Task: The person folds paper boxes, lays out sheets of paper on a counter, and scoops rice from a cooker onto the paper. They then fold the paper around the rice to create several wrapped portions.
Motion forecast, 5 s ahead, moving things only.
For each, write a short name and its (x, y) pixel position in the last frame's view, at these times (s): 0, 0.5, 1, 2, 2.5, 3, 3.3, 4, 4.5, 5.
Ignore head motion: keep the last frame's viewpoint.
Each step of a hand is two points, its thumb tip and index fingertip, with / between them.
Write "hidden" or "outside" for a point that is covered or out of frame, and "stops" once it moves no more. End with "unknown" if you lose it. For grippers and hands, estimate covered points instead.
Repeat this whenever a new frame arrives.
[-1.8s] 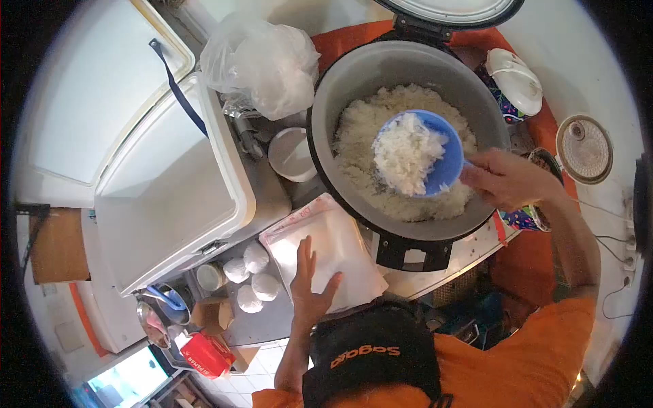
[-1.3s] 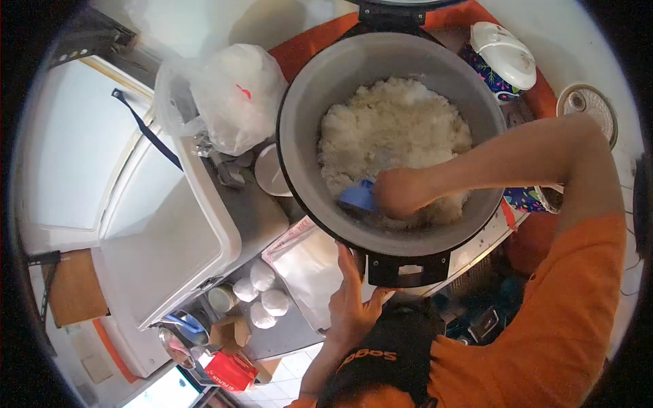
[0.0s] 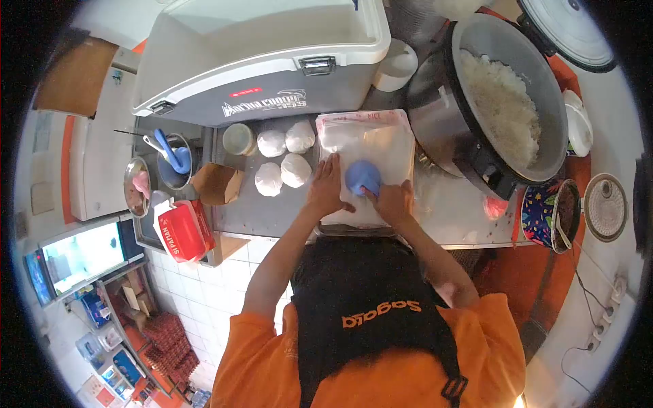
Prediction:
blue plastic rice scoop: (363, 178) (443, 191) (442, 195) (442, 195) (442, 195) (442, 195) (442, 195) (442, 195) (443, 196) (591, 221)
white paper rice wrap: (365, 171) (365, 171) (364, 181) (369, 183) (372, 179) (368, 179) (361, 181) (371, 237) (291, 201) (298, 203)
left hand: (353, 212)/(334, 157) (341, 230)/(349, 215) (342, 220)/(347, 212) (352, 201)/(361, 191) (360, 192)/(367, 178) (340, 190)/(351, 179) (337, 185)/(344, 179) (371, 224)/(379, 221) (303, 201)/(283, 193) (386, 191)/(368, 147)
right hand: (368, 191)/(387, 193) (445, 207)/(459, 201) (380, 223)/(375, 208) (392, 189)/(393, 184) (392, 176)/(401, 175) (389, 200)/(387, 196) (379, 194)/(380, 187) (385, 238)/(385, 222) (458, 219)/(472, 209) (559, 226)/(560, 217)

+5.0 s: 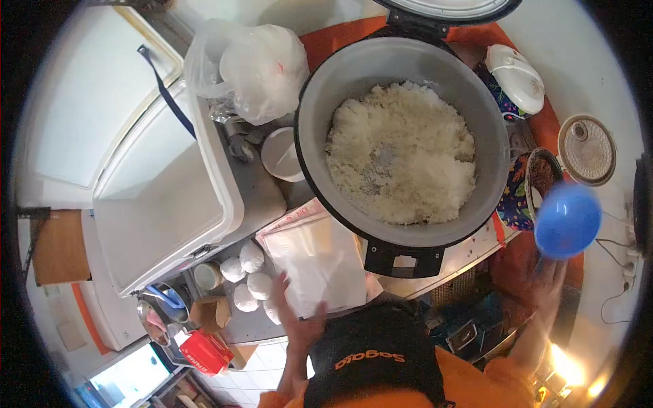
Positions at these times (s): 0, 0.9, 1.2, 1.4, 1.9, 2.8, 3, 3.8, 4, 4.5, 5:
blue plastic rice scoop: (566, 222) (367, 175) (352, 161) (375, 189) (379, 203) (319, 272) (316, 270) (398, 252) stops
white paper rice wrap: (318, 263) (318, 263) (318, 263) (318, 263) (318, 263) (318, 263) (318, 263) (320, 273) (321, 272) (337, 293) (337, 291)
left hand: (319, 303)/(283, 280) (400, 249)/(302, 187) (379, 225)/(305, 191) (363, 219)/(304, 189) (352, 212)/(303, 183) (327, 305)/(285, 277) (325, 305)/(281, 277) (311, 311)/(316, 302) (309, 305)/(310, 294) (313, 303)/(316, 291) (321, 305)/(314, 286)
right hand: (522, 253)/(523, 238) (397, 156)/(393, 147) (393, 157)/(389, 146) (408, 169)/(403, 161) (423, 217)/(431, 205) (339, 293)/(346, 283) (319, 285)/(335, 272) (353, 301)/(353, 283) (335, 300)/(335, 296) (333, 295)/(334, 291) (343, 303)/(337, 288)

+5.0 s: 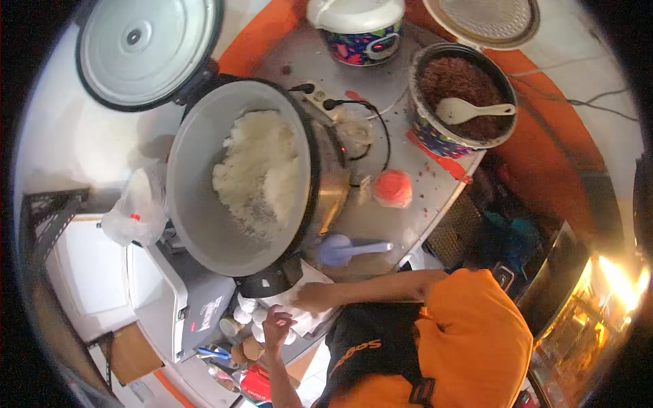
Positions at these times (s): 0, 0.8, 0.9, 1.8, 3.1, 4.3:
white paper rice wrap: (303, 306) (308, 306) (308, 307) (301, 303) (296, 300) (281, 314)
white rice paddle: (467, 110) (467, 110) (467, 110) (458, 109) (508, 128) (441, 191)
small floral rice cooker's white lid: (482, 18) (482, 18) (482, 18) (482, 18) (457, 95) (479, 71)
black power plug with cord: (331, 104) (322, 100) (322, 101) (387, 75) (387, 75) hidden
left hand: (296, 321)/(284, 308) (293, 319)/(288, 314) (293, 319)/(287, 313) (294, 322)/(290, 316) (298, 322)/(295, 317) (287, 319)/(277, 309)
right hand: (311, 314)/(302, 303) (326, 108)/(322, 100) (325, 108)/(323, 100) (480, 102)/(479, 99) (514, 147)/(519, 124) (291, 304)/(293, 298)

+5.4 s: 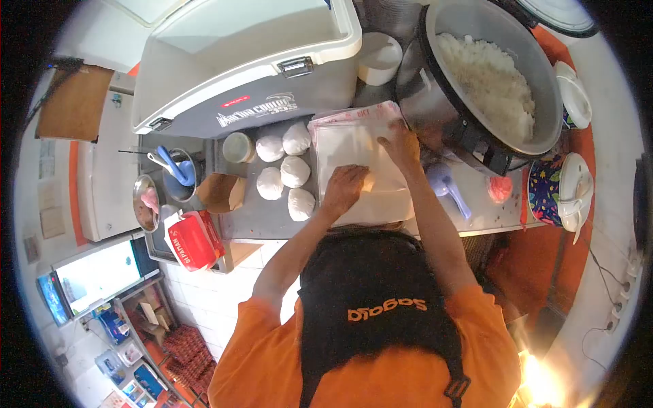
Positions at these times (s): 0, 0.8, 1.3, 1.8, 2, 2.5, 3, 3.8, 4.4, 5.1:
blue plastic rice scoop: (444, 183) (444, 183) (444, 183) (444, 183) (439, 181) (572, 175) (451, 76) (449, 100) (472, 77) (453, 94)
white paper rice wrap: (369, 175) (360, 180) (350, 193) (298, 229) (275, 212) stops
left hand: (363, 186)/(365, 168) (335, 184)/(342, 180) (330, 178)/(350, 179) (290, 218)/(295, 214) (272, 204)/(263, 204) (339, 182)/(314, 154) (490, 114)/(423, 56) (475, 90)/(420, 60) (474, 94)/(422, 59) (476, 89)/(421, 61)
right hand: (381, 136)/(389, 133) (383, 184)/(381, 176) (373, 198)/(370, 192) (381, 226)/(389, 204) (449, 197)/(458, 186) (577, 193)/(581, 178) (488, 91)/(485, 82) (487, 120)/(489, 118) (511, 97)/(513, 89) (490, 110)/(496, 118)

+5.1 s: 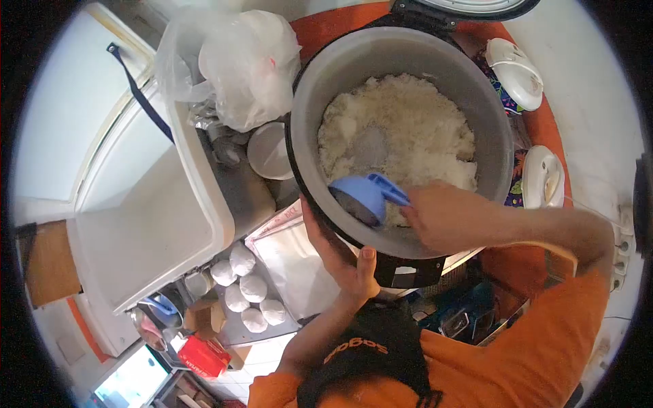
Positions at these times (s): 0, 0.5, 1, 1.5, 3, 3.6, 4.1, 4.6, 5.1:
blue plastic rice scoop: (362, 198) (401, 316) (311, 276) (391, 254) (385, 266) stops
white paper rice wrap: (296, 267) (296, 267) (296, 267) (296, 267) (320, 277) (312, 282) (311, 273) (308, 274) (314, 340)
left hand: (370, 246)/(304, 201) (320, 294)/(290, 271) (322, 304)/(277, 280) (316, 308)/(310, 294) (317, 296)/(315, 279) (299, 277)/(288, 265) (294, 287)/(296, 281) (297, 278)/(297, 271) (311, 347)/(309, 326)
right hand: (407, 218)/(419, 214) (419, 328)/(413, 326) (316, 286)/(336, 274) (398, 262)/(410, 253) (355, 275)/(360, 265) (323, 277)/(317, 269) (334, 277)/(330, 270) (322, 288)/(323, 285) (332, 331)/(320, 316)

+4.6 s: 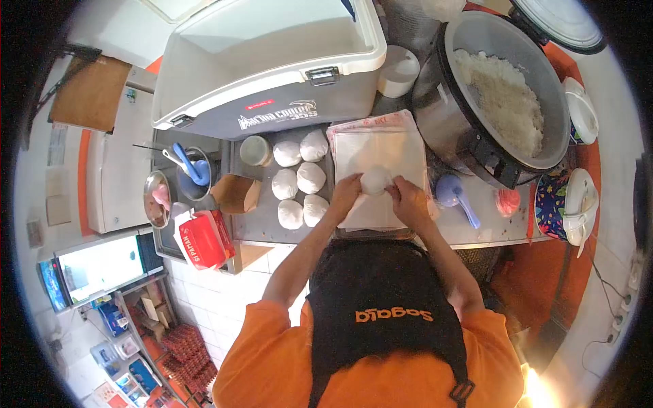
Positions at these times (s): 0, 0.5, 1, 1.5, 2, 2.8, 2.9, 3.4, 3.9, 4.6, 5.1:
blue plastic rice scoop: (452, 194) (452, 194) (462, 204) (496, 67) (458, 103) (479, 177) (414, 190) (375, 179) (461, 192) (461, 197) (461, 197)
white paper rice wrap: (375, 182) (364, 238) (264, 215) stops
white paper rice wrap: (380, 158) (380, 158) (380, 158) (380, 158) (380, 158) (380, 158) (380, 158) (380, 158) (380, 158) (379, 184) (380, 190)
left hand: (363, 182)/(364, 176) (365, 237)/(365, 221) (270, 210)/(251, 212) (458, 169)/(436, 109) (479, 159)/(460, 109) (372, 207)/(356, 170) (367, 216)/(345, 176) (365, 219)/(345, 178) (361, 230)/(365, 212) (364, 226)/(368, 209) (363, 206)/(366, 180)
right hand: (390, 191)/(393, 188) (393, 226)/(393, 200) (477, 227)/(482, 220) (525, 95)/(525, 95) (481, 136)/(482, 131) (498, 207)/(487, 211) (445, 214)/(440, 213) (377, 188)/(395, 187) (460, 199)/(473, 192) (404, 218)/(399, 208) (401, 205)/(399, 199)

